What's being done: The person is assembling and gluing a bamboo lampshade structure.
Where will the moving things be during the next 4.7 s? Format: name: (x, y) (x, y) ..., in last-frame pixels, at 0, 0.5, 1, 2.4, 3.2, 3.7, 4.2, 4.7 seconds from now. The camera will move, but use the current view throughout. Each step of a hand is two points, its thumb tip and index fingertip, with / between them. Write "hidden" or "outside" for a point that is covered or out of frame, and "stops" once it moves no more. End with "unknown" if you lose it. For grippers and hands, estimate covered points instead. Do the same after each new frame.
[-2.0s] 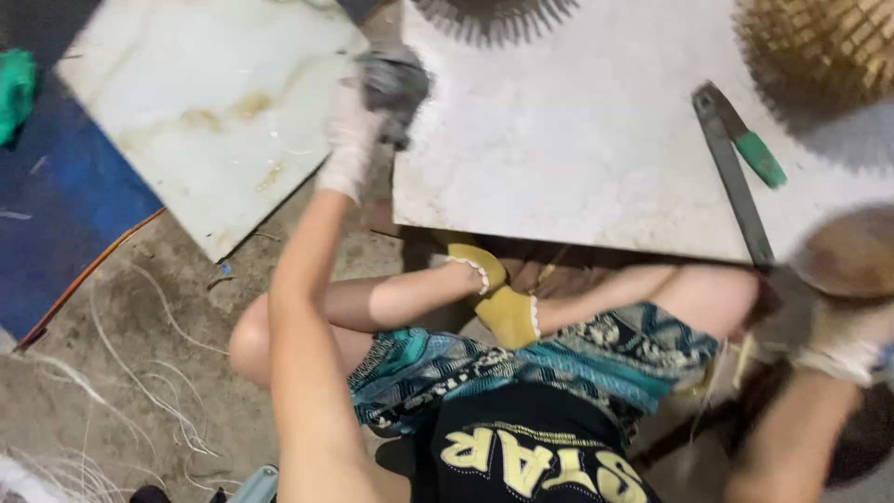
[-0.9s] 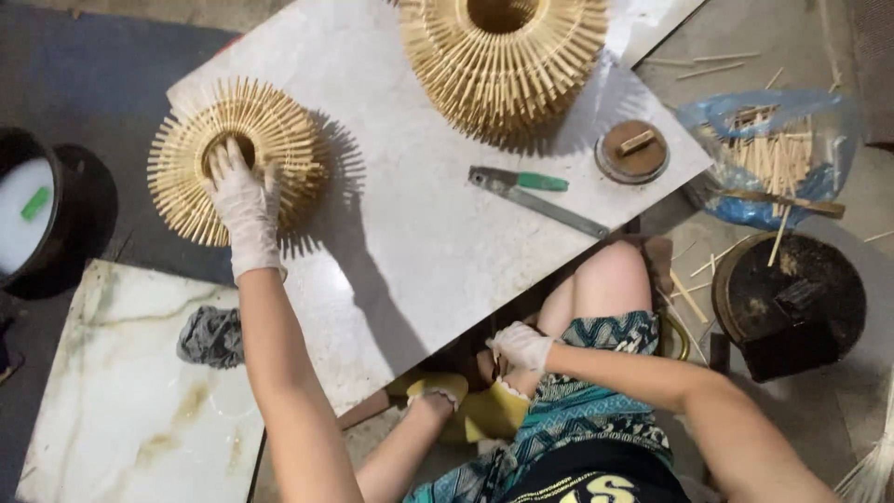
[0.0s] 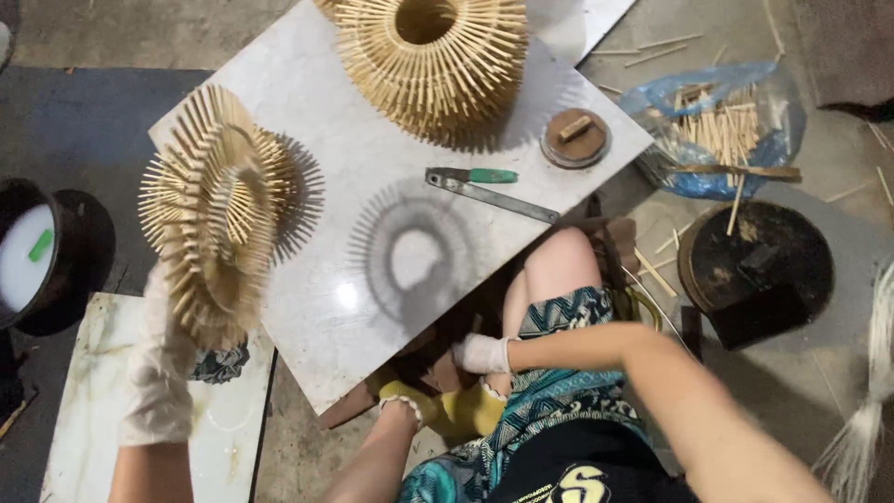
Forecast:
spoked bamboo ring: (217, 217) (344, 288) (388, 330) (421, 290) (424, 296) (412, 293) stops
flat wooden strip: hidden (544, 225) (504, 193) stops
left hand: (182, 237)/(214, 242) (278, 299)/(308, 287) (291, 377)/(278, 359) (436, 306)/(397, 270) (392, 319)/(374, 303) (405, 338)/(371, 318) (426, 339)/(379, 318) (416, 319)/(376, 289)
right hand: (465, 365)/(466, 361) (509, 259)/(507, 258) (505, 292)/(505, 287) (490, 314)/(508, 325) (412, 267)/(426, 260) (417, 277)/(423, 258) (393, 271)/(410, 262) (479, 286)/(500, 302)

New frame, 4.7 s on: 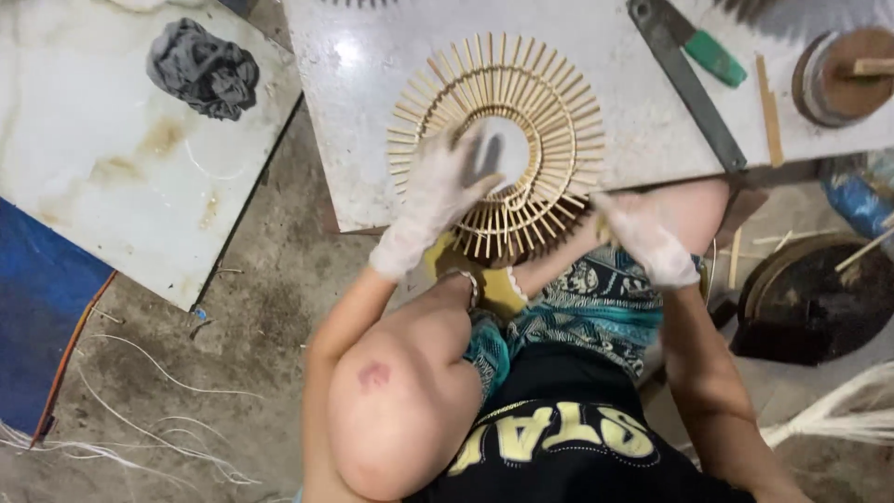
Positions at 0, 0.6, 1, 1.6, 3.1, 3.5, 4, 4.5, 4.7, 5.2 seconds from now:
spoked bamboo ring: (496, 144) (496, 146) (498, 147) (495, 145) (506, 152) (495, 157) (495, 157) (503, 174) stops
left hand: (493, 182)/(468, 119) (544, 185)/(534, 116) (503, 135)/(495, 94) (540, 197)/(538, 114) (399, 204)/(411, 207) (492, 134)/(482, 59) (499, 126)/(485, 56) (495, 145)/(479, 90) (495, 145)/(482, 92) (510, 149)/(507, 83)
right hand: (592, 190)/(590, 214) (569, 213)/(559, 230) (571, 212)/(556, 229) (556, 214)/(546, 230) (564, 49)/(567, 33) (504, 41)/(507, 17) (487, 39)/(476, 30) (500, 62)/(493, 50) (498, 63)/(487, 54) (523, 65)/(521, 48)

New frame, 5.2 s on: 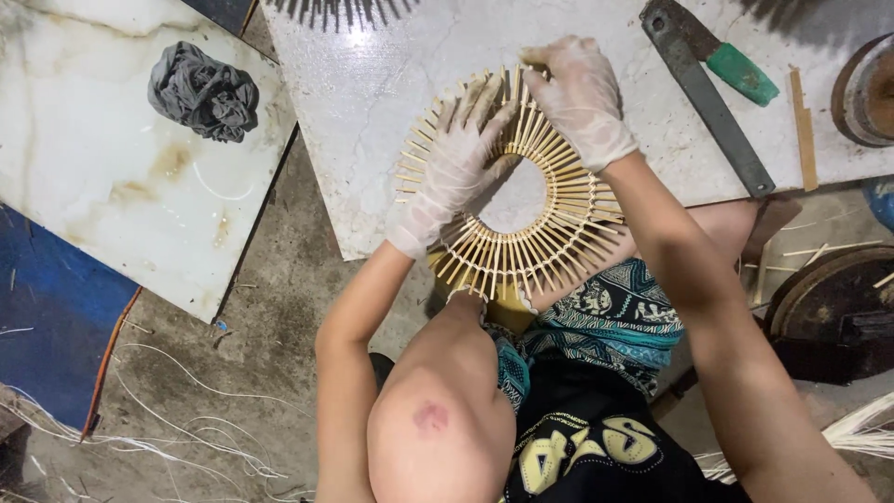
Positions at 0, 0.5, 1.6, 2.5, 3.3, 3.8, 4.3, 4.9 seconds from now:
left hand: (513, 163)/(508, 97) (509, 169)/(492, 113) (504, 176)/(488, 109) (504, 165)/(492, 101) (497, 165)/(478, 110) (505, 166)/(496, 107) stops
right hand: (525, 76)/(523, 57) (497, 80)/(494, 69) (513, 84)/(513, 70) (519, 79)/(518, 62) (470, 89)/(463, 80) (510, 79)/(506, 67) (511, 75)/(503, 67) (521, 74)/(521, 68)

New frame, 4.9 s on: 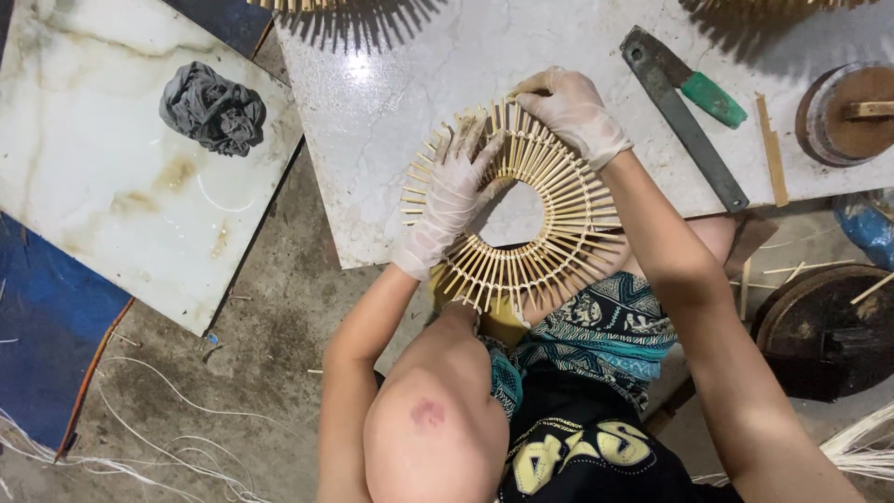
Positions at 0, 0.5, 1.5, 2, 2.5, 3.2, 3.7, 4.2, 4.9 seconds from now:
left hand: (507, 183)/(501, 133) (508, 183)/(502, 135) (511, 187)/(499, 128) (507, 184)/(490, 125) (507, 183)/(501, 133) (510, 180)/(507, 129) (519, 180)/(517, 119) (507, 181)/(486, 117) (504, 184)/(478, 122)
right hand: (521, 99)/(521, 95) (511, 98)/(512, 97) (528, 98)/(535, 98) (523, 98)/(530, 92) (511, 101)/(496, 100) (517, 98)/(510, 87) (528, 99)/(530, 89) (502, 98)/(502, 79) (484, 100)/(475, 88)

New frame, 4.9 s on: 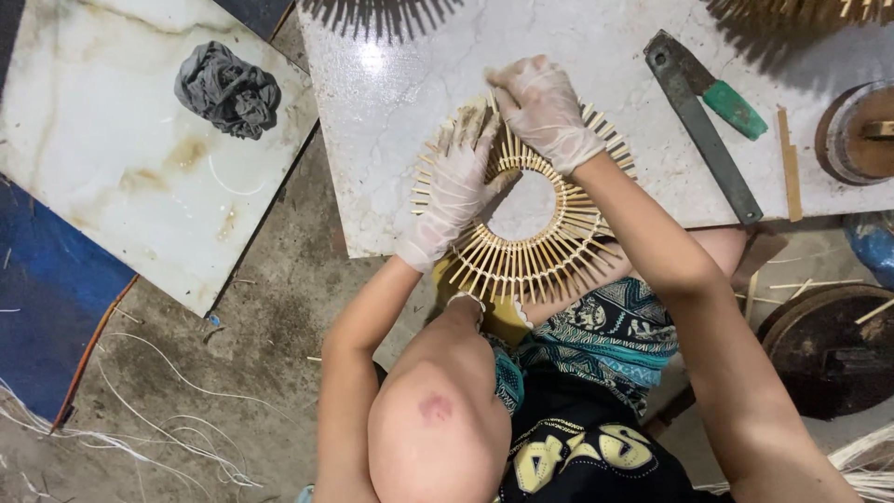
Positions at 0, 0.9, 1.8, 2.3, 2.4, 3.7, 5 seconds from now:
left hand: (515, 177)/(493, 112) (524, 170)/(516, 108) (526, 172)/(523, 113) (521, 174)/(507, 110) (520, 175)/(508, 110) (511, 171)/(497, 112) (512, 171)/(497, 107)
right hand: (499, 91)/(491, 78) (529, 88)/(526, 77) (547, 84)/(544, 77) (519, 94)/(517, 81) (519, 94)/(517, 83) (503, 97)/(504, 82) (512, 92)/(511, 67)

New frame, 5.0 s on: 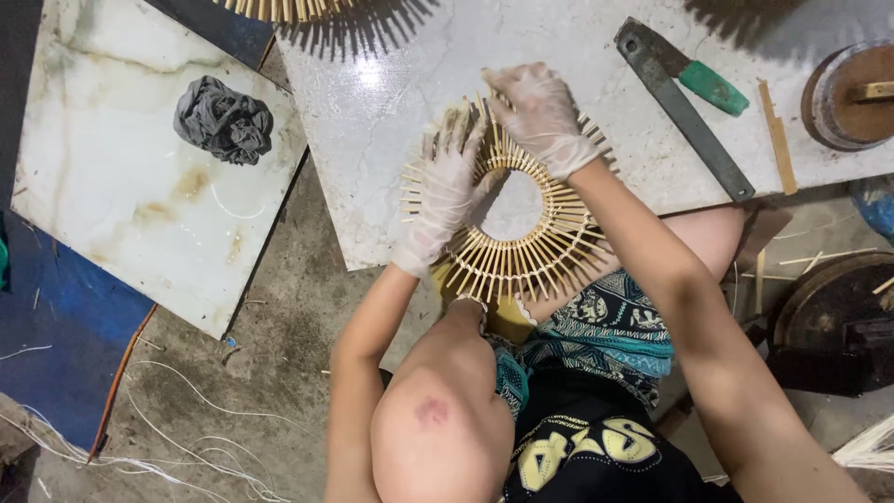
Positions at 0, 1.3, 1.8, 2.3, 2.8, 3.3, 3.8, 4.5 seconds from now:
left hand: (499, 175)/(477, 114) (496, 176)/(484, 122) (503, 177)/(508, 118) (497, 174)/(475, 111) (496, 175)/(484, 112) (502, 175)/(495, 117) (492, 170)/(481, 119) (500, 172)/(497, 114)
right hand: (491, 98)/(488, 73) (505, 100)/(495, 84) (536, 107)/(537, 85) (497, 97)/(492, 76) (505, 90)/(505, 72) (509, 97)/(506, 80) (480, 85)/(492, 83) (510, 89)/(518, 84)

